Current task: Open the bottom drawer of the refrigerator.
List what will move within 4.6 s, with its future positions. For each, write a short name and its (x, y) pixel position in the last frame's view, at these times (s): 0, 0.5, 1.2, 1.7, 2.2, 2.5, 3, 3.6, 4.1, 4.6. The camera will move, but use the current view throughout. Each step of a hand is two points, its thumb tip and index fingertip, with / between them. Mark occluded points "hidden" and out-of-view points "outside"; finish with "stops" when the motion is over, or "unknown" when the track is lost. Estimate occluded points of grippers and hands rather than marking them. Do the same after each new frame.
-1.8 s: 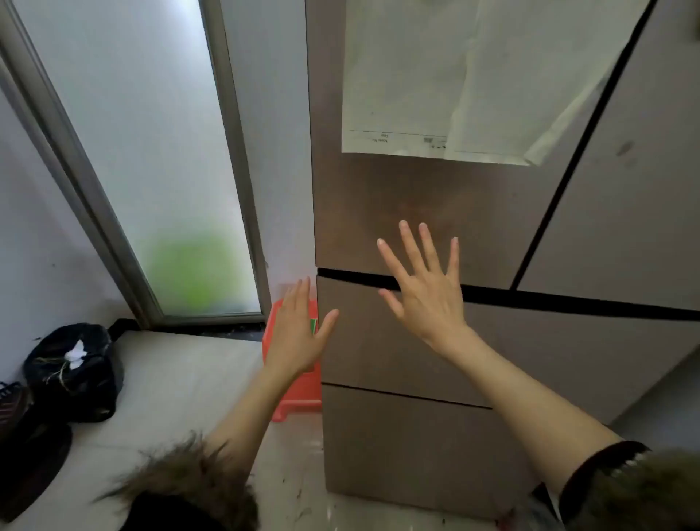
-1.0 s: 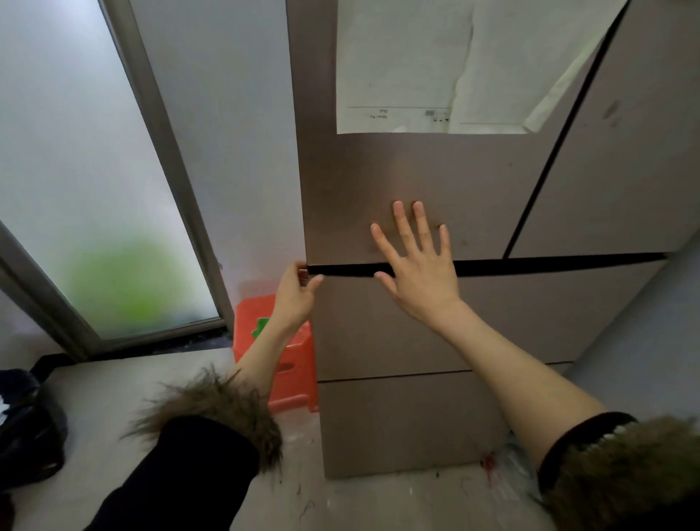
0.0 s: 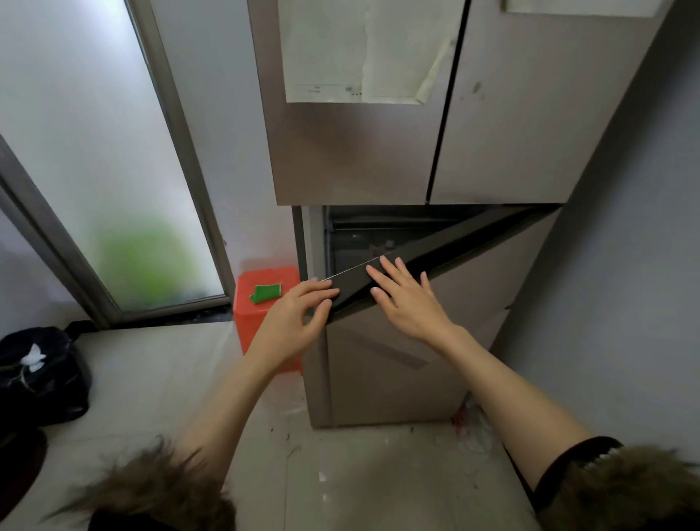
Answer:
brown refrigerator compartment door: (443, 317) (485, 356) (598, 379) (636, 363) (658, 361) (594, 343) stops
clear plastic refrigerator drawer: (372, 243) (372, 243) (372, 243) (372, 243) (372, 243) (372, 243) (372, 243) (372, 243) (372, 243) (401, 253)
left hand: (327, 300)/(337, 287) (499, 422)/(493, 413) outside outside outside (547, 384)/(544, 353) (382, 301)/(382, 274) (376, 253)/(369, 248) (345, 239)/(355, 242) (343, 239)/(362, 233)
right hand: (373, 287)/(368, 263) (509, 362)/(493, 336) outside outside outside (615, 386)/(613, 337) (435, 304)/(438, 271) (427, 256)/(427, 252) (454, 240)/(435, 236) (454, 236)/(434, 239)

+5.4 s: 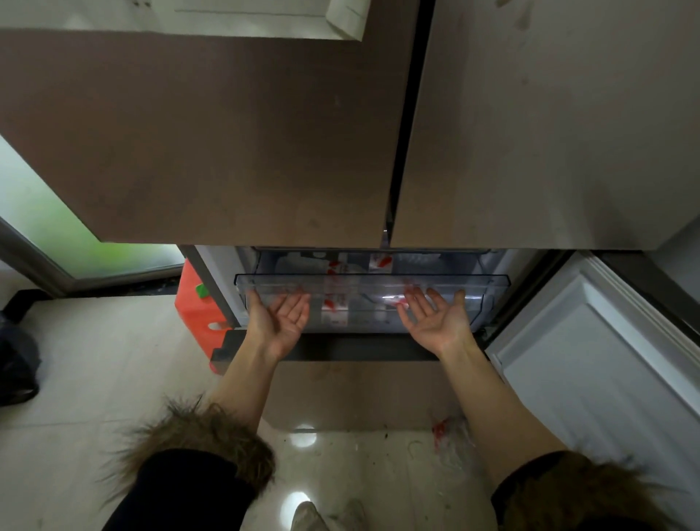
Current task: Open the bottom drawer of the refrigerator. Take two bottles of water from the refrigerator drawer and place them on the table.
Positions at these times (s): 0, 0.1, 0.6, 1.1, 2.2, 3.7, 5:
clear plastic refrigerator drawer: (370, 296) (370, 298) (371, 317) (370, 359) (379, 351) (372, 342) (372, 342)
water bottle with red label: (317, 266) (317, 266) (317, 266) (317, 266) (317, 266) (326, 334) (323, 308)
water bottle with red label: (399, 300) (399, 300) (399, 300) (399, 300) (399, 300) (413, 355) (408, 304)
left hand: (255, 285)/(295, 287) (254, 291)/(294, 292) (248, 327)/(287, 328) (234, 376)/(283, 383) (238, 368)/(287, 368) (344, 348)/(348, 318) (332, 345)/(314, 290)
right hand: (457, 284)/(422, 283) (458, 288)/(422, 288) (466, 322)/(430, 321) (481, 371)/(441, 374) (486, 364)/(447, 364) (388, 359)/(384, 339) (398, 350)/(410, 291)

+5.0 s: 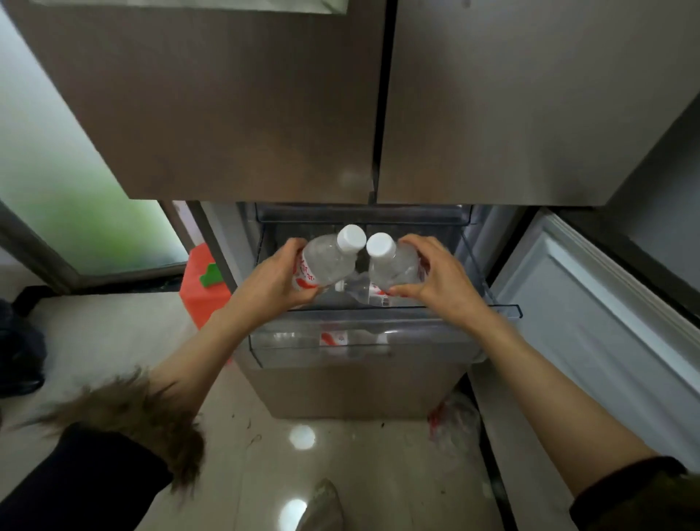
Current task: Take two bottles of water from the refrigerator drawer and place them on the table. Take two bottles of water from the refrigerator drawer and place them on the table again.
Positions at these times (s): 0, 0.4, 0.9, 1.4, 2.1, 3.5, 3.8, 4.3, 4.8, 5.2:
water bottle with red label: (319, 265) (205, 302) hidden hidden hidden hidden hidden hidden hidden hidden
water bottle with red label: (396, 268) (320, 303) hidden hidden hidden hidden hidden hidden hidden hidden
left hand: (327, 291)/(311, 245) (236, 303)/(182, 262) outside unknown
right hand: (384, 292)/(394, 243) (300, 270)/(319, 208) outside unknown

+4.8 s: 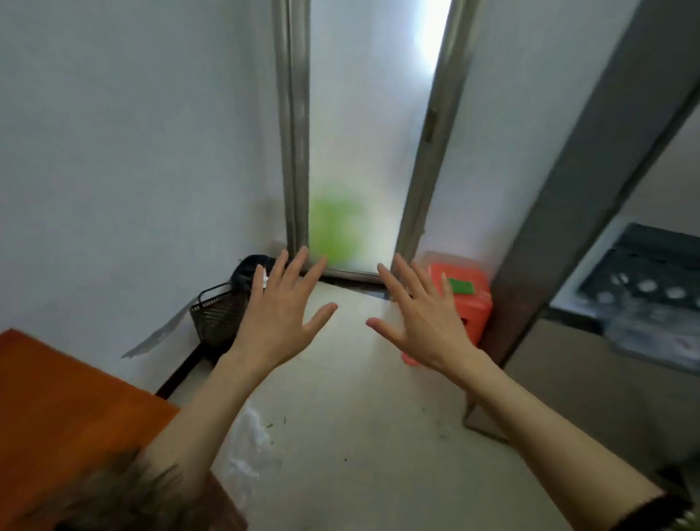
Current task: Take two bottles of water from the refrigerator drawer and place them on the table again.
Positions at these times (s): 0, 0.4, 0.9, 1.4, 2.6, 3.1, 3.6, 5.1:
water bottle with red label: hidden (679, 348) (679, 348) (679, 348) (675, 340) (673, 340) (674, 332) outside
left hand: (333, 303)/(321, 256) (561, 311)/(548, 269) (668, 284)/(663, 258) outside/(697, 271) (685, 346)/(679, 349) (685, 349)/(679, 350) (689, 338)/(672, 335) outside
right hand: (368, 316)/(380, 261) (594, 320)/(626, 278) outside outside outside outside/(699, 319) outside outside

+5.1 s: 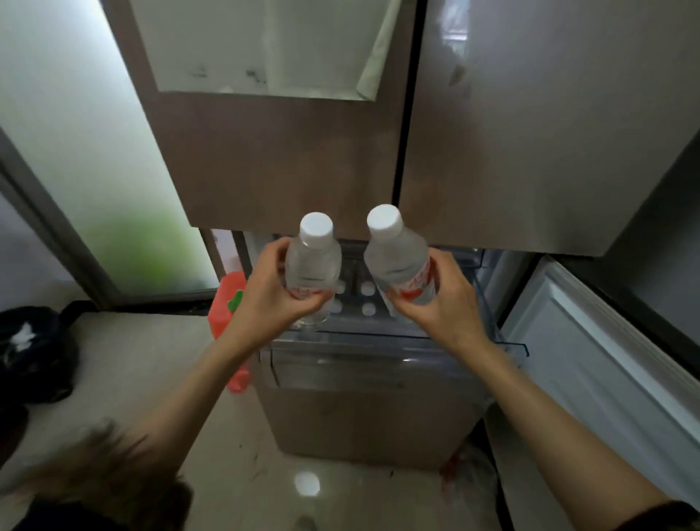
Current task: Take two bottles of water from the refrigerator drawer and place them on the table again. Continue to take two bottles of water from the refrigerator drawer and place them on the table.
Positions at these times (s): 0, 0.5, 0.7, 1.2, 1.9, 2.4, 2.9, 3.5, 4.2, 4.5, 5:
water bottle with red label: (313, 272) outside outside hidden hidden hidden outside outside hidden hidden hidden
water bottle with red label: (400, 266) (132, 360) outside hidden outside outside outside outside outside hidden hidden
left hand: (332, 295)/(308, 241) outside outside unknown
right hand: (384, 294)/(410, 251) (63, 405)/(93, 345) outside unknown

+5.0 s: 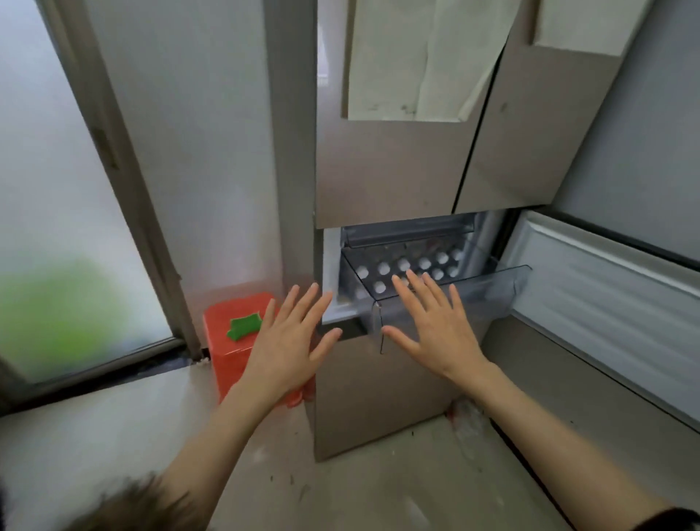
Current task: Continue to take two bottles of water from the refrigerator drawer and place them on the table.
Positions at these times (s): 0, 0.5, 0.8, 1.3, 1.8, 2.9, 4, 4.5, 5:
water bottle with red label: (360, 265) (360, 265) (360, 265) (362, 265) (373, 265) (390, 272) (390, 270) (392, 268) (419, 237)
water bottle with red label: (381, 262) (381, 262) (381, 262) (384, 261) (389, 265) (425, 269) (414, 265) (421, 264) (453, 231)
left hand: (337, 329)/(329, 285) (385, 280)/(379, 262) (388, 266)/(379, 254) (367, 269)/(362, 267) (375, 278)/(380, 268) (383, 252)/(365, 264) (398, 272)/(371, 251) (401, 271)/(376, 252) (422, 215)/(395, 199)
right hand: (383, 328)/(395, 272) (409, 276)/(414, 256) (400, 269)/(397, 259) (386, 262)/(384, 266) (387, 273)/(385, 273) (432, 244)/(437, 253) (410, 271)/(405, 254) (417, 271)/(419, 246) (455, 221)/(448, 199)

